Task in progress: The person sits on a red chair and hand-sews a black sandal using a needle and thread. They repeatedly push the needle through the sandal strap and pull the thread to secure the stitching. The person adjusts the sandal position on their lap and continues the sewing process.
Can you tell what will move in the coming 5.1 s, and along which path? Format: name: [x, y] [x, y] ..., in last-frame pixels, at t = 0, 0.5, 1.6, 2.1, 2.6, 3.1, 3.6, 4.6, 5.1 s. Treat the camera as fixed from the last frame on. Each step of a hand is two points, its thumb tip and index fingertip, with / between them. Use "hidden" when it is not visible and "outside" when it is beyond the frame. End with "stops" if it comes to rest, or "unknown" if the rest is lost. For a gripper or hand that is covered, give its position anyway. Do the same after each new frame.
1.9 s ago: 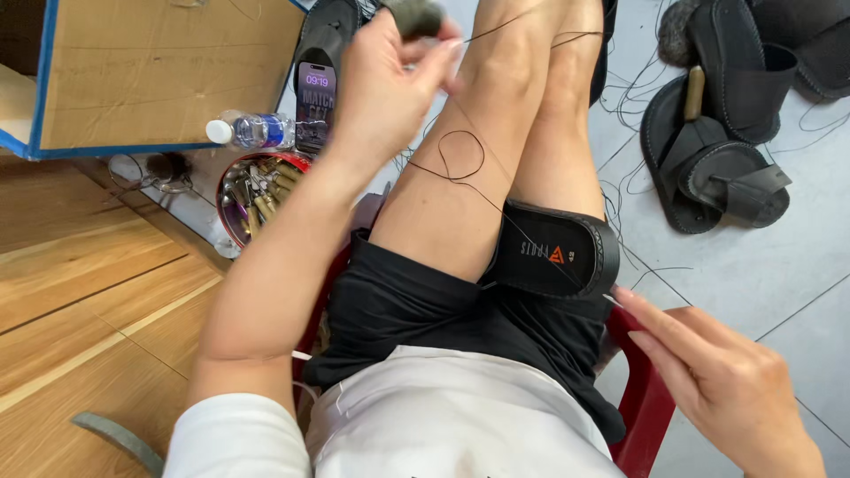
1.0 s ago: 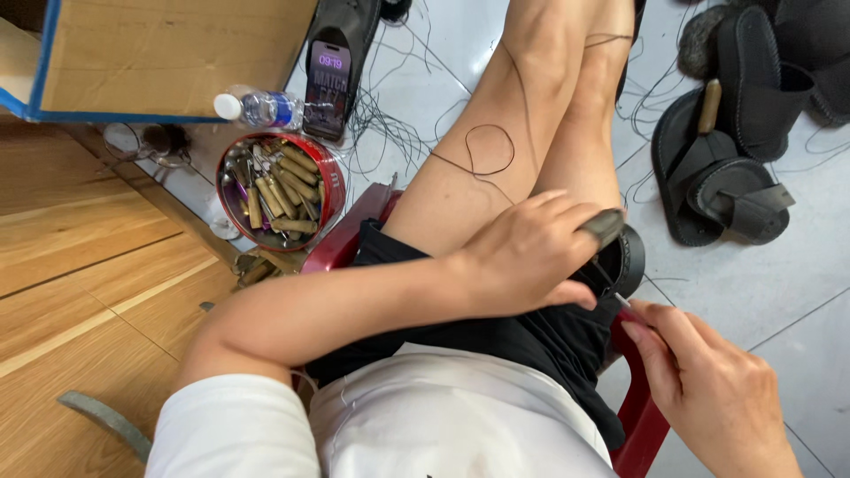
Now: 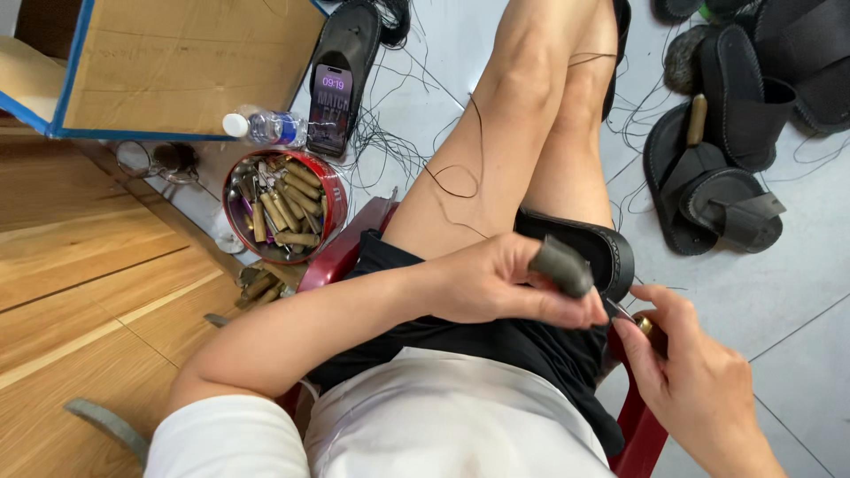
black sandal with orange logo: [584, 250] [602, 253] [571, 254] [571, 254] [571, 254] [563, 265] [561, 269] [588, 258] [577, 264]
sewing awl with brass collar: [644, 327] [651, 318] [799, 328] [688, 295] [657, 300] [628, 305] [670, 328] [697, 338] [711, 344]
black sewing thread: [457, 182] [474, 177] [487, 162] [484, 145] [516, 197] [478, 137] [481, 140] [470, 179] [475, 135]
left hand: [577, 320]/[587, 320] [605, 286]/[603, 268] [551, 296]/[525, 293] [622, 160]/[600, 173] [531, 78]/[523, 44] [613, 275]/[608, 240] [624, 280]/[599, 240] [581, 276]/[580, 263] [574, 213]/[574, 215]
right hand: [627, 329]/[645, 292] [658, 338]/[655, 301] [750, 310]/[754, 292] [638, 301]/[634, 312] [702, 321]/[685, 268] [673, 347]/[644, 296] [652, 327]/[640, 312] [687, 345]/[654, 294] [653, 356]/[650, 309]

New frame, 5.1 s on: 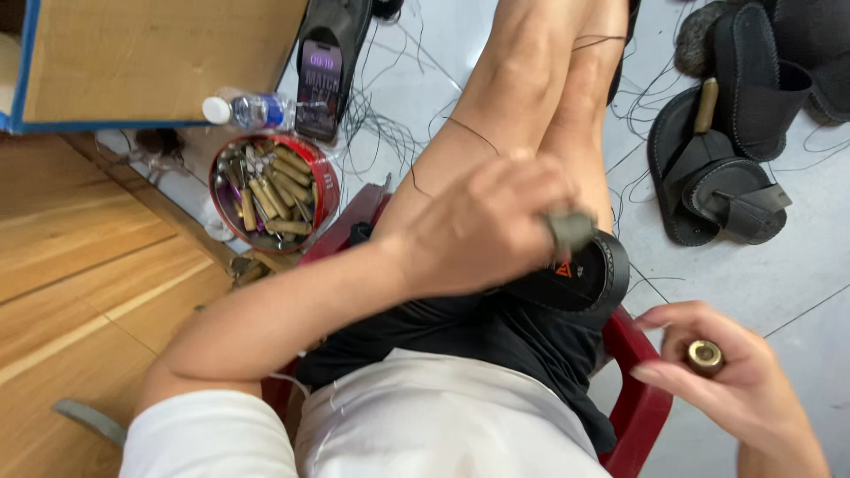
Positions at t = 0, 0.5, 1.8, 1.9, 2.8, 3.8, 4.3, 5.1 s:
black sandal with orange logo: [568, 276] [575, 266] [557, 264] [557, 264] [578, 251] [559, 265] [573, 269] [561, 261]
sewing awl with brass collar: [704, 355] [826, 382] [626, 299] [622, 298] [664, 312] [720, 345] [832, 372] [713, 304]
black sewing thread: [465, 130] [484, 161] [480, 163] [490, 179] [477, 152] [473, 142] [479, 161] [477, 196]
left hand: [567, 222]/[567, 223] [563, 274]/[527, 264] [450, 39]/[440, 25] [479, 79]/[502, 30] [559, 291]/[549, 279] [543, 220]/[567, 212] [567, 266]/[533, 259] [602, 93]/[537, 87]
right hand: [644, 364]/[643, 316] outside [668, 334]/[637, 287] [667, 334]/[635, 286] [647, 324]/[655, 294] [664, 366]/[652, 304] outside [666, 305]/[655, 305]

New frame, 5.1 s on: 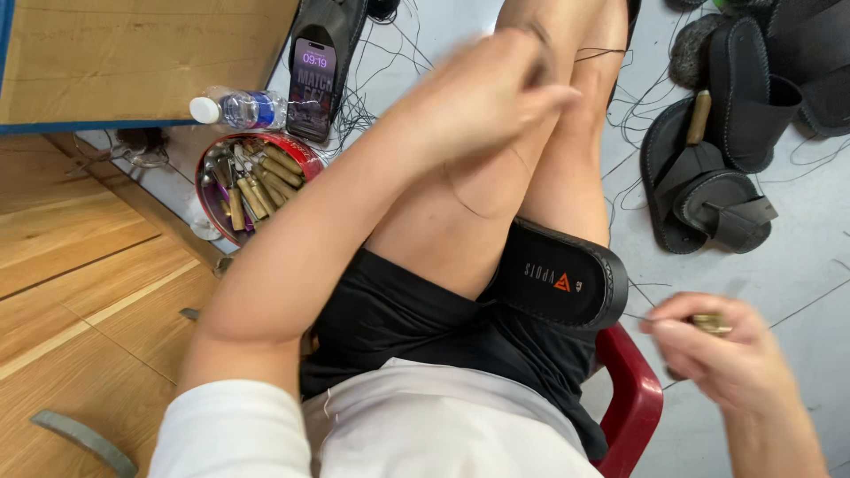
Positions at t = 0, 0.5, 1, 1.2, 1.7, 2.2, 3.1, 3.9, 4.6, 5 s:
black sandal with orange logo: [558, 278] [558, 278] [556, 281] [558, 280] [556, 294] [583, 295] [568, 286] [569, 286] [555, 293] [529, 300]
sewing awl with brass collar: [708, 324] [628, 305] [634, 306] [653, 322] [668, 334] [744, 326] outside [647, 256] [598, 352] [591, 357]
black sewing thread: [475, 210] [466, 140] [465, 136] [470, 134] [466, 146] [467, 175] [498, 164] [617, 66] [330, 217] [489, 357]
left hand: [606, 113]/[539, 104] [450, 61]/[435, 66] [610, 281]/[595, 250] [614, 280]/[602, 249] [588, 306]/[593, 294] [577, 283]/[572, 274] [548, 291]/[535, 284] [641, 174]/[606, 187] [343, 246]/[322, 240] [468, 232]/[489, 218]
right hand: [661, 323]/[651, 322] [673, 343]/[639, 293] [671, 337]/[643, 295] [650, 331]/[642, 309] [645, 342]/[647, 294] [693, 352]/[678, 353] [799, 286]/[798, 279] [601, 261]/[599, 234] [563, 336]/[589, 295] [613, 391]/[605, 348]

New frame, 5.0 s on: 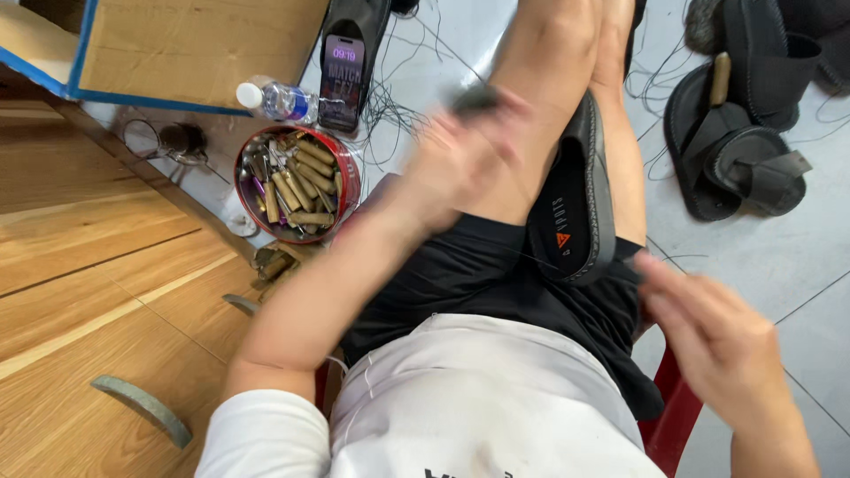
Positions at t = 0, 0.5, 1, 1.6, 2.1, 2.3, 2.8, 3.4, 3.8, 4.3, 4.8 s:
black sandal with orange logo: [574, 199] [583, 190] [588, 180] [581, 190] [584, 192] [581, 195] [577, 189] [574, 192] [574, 192] [574, 192] [586, 186]
sewing awl with brass collar: [635, 270] [592, 288] [623, 300] [615, 313] [648, 364] [652, 354] [630, 313] [807, 321] [653, 306] [707, 292] [600, 286]
black sewing thread: [538, 262] [458, 180] [470, 188] [452, 204] [433, 197] [443, 187] [472, 181] [465, 179] [441, 186] [471, 136] [486, 152]
left hand: [512, 142]/[532, 123] [553, 286]/[554, 243] [569, 275]/[586, 248] [574, 272]/[572, 258] [578, 269]/[587, 262] [545, 237]/[541, 230] [551, 254]/[530, 255] [541, 261]/[521, 254] [631, 177]/[642, 183] [636, 241]/[620, 168] [564, 266]/[574, 223]
right hand: [660, 300]/[648, 256] [615, 316]/[604, 281] [612, 300]/[609, 289] [599, 309]/[625, 275] [634, 337]/[626, 346] [621, 359]/[617, 306] [577, 302]/[579, 275] [758, 291]/[757, 300] [610, 303]/[607, 303] [654, 286]/[654, 280] [628, 313]/[613, 278]

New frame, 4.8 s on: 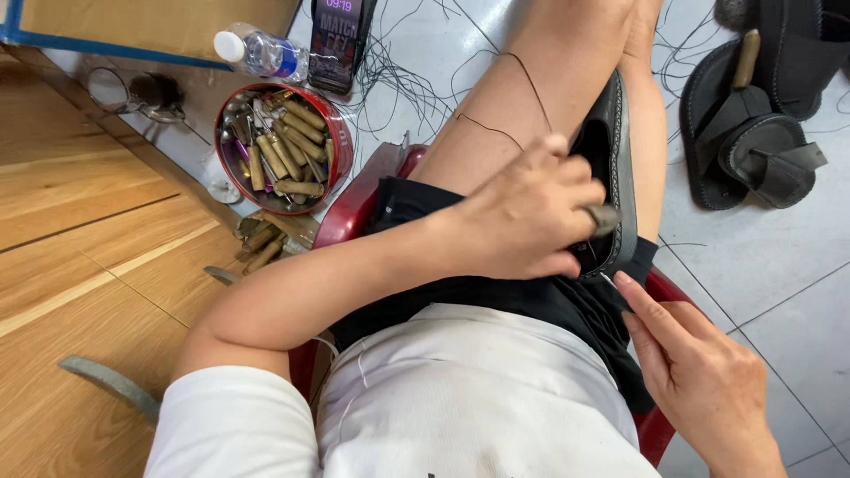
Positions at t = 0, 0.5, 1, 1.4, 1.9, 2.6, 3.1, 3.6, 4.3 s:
black sandal with orange logo: [606, 173] [603, 169] [598, 170] [604, 171] [602, 166] [596, 219] [596, 219] [609, 165] [602, 180]
sewing awl with brass collar: [611, 281] [637, 302] [628, 295] [678, 360] [665, 295] [675, 293] [751, 284] [619, 279] [650, 290]
black sewing thread: [498, 130] [531, 109] [505, 141] [497, 145] [502, 115] [451, 163] [503, 128] [488, 110] [490, 146]
left hand: [576, 261]/[592, 216] [576, 274]/[590, 228] [584, 272]/[587, 250] [581, 255]/[586, 249] [583, 219]/[559, 236] [658, 162]/[677, 176] [671, 216]/[634, 150] [585, 238]/[576, 197] [580, 287]/[576, 272]
right hand: [638, 311]/[626, 275] [624, 302]/[637, 284] [644, 312]/[639, 272] [682, 343]/[654, 346] [615, 260]/[623, 256] [628, 295]/[626, 296] [692, 278]/[694, 277] [650, 308]/[634, 268] [633, 297]/[644, 278]

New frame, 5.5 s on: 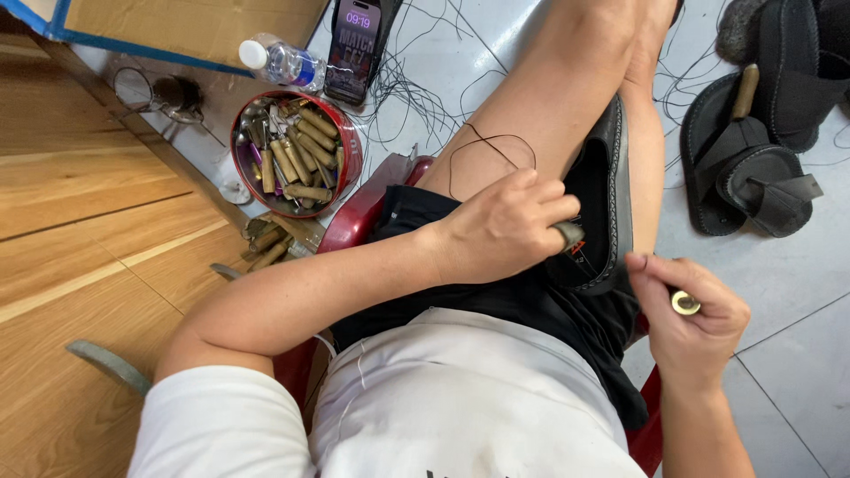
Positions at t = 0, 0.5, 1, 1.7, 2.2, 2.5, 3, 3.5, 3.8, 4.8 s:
black sandal with orange logo: [595, 193] [595, 193] [595, 193] [595, 193] [600, 171] [594, 169] [603, 179] [597, 177] [596, 177] [589, 202]
sewing awl with brass collar: [685, 303] [740, 315] [678, 293] [622, 286] [634, 292] [653, 303] [647, 317] [683, 308] [694, 307] [736, 277]
black sewing thread: [489, 146] [478, 153] [599, 274] [522, 86] [532, 121] [509, 136] [513, 135] [510, 130] [507, 136] [545, 144]
left hand: [570, 226]/[547, 242] [542, 277]/[519, 271] [657, 99]/[631, 111] [571, 219]/[590, 170] [580, 291]/[597, 232] [597, 281]/[617, 277] [580, 231]/[572, 231] [579, 218]/[571, 231] [594, 246]/[577, 235] [632, 65]/outside
right hand: [624, 276]/[627, 263] [684, 300]/[696, 273] [633, 286]/[626, 290] [653, 317]/[631, 274] [632, 305]/[635, 291] [630, 302]/[645, 276] [634, 316]/[627, 286] [631, 301]/[630, 279] [655, 301]/[658, 302] [678, 278]/[671, 284]

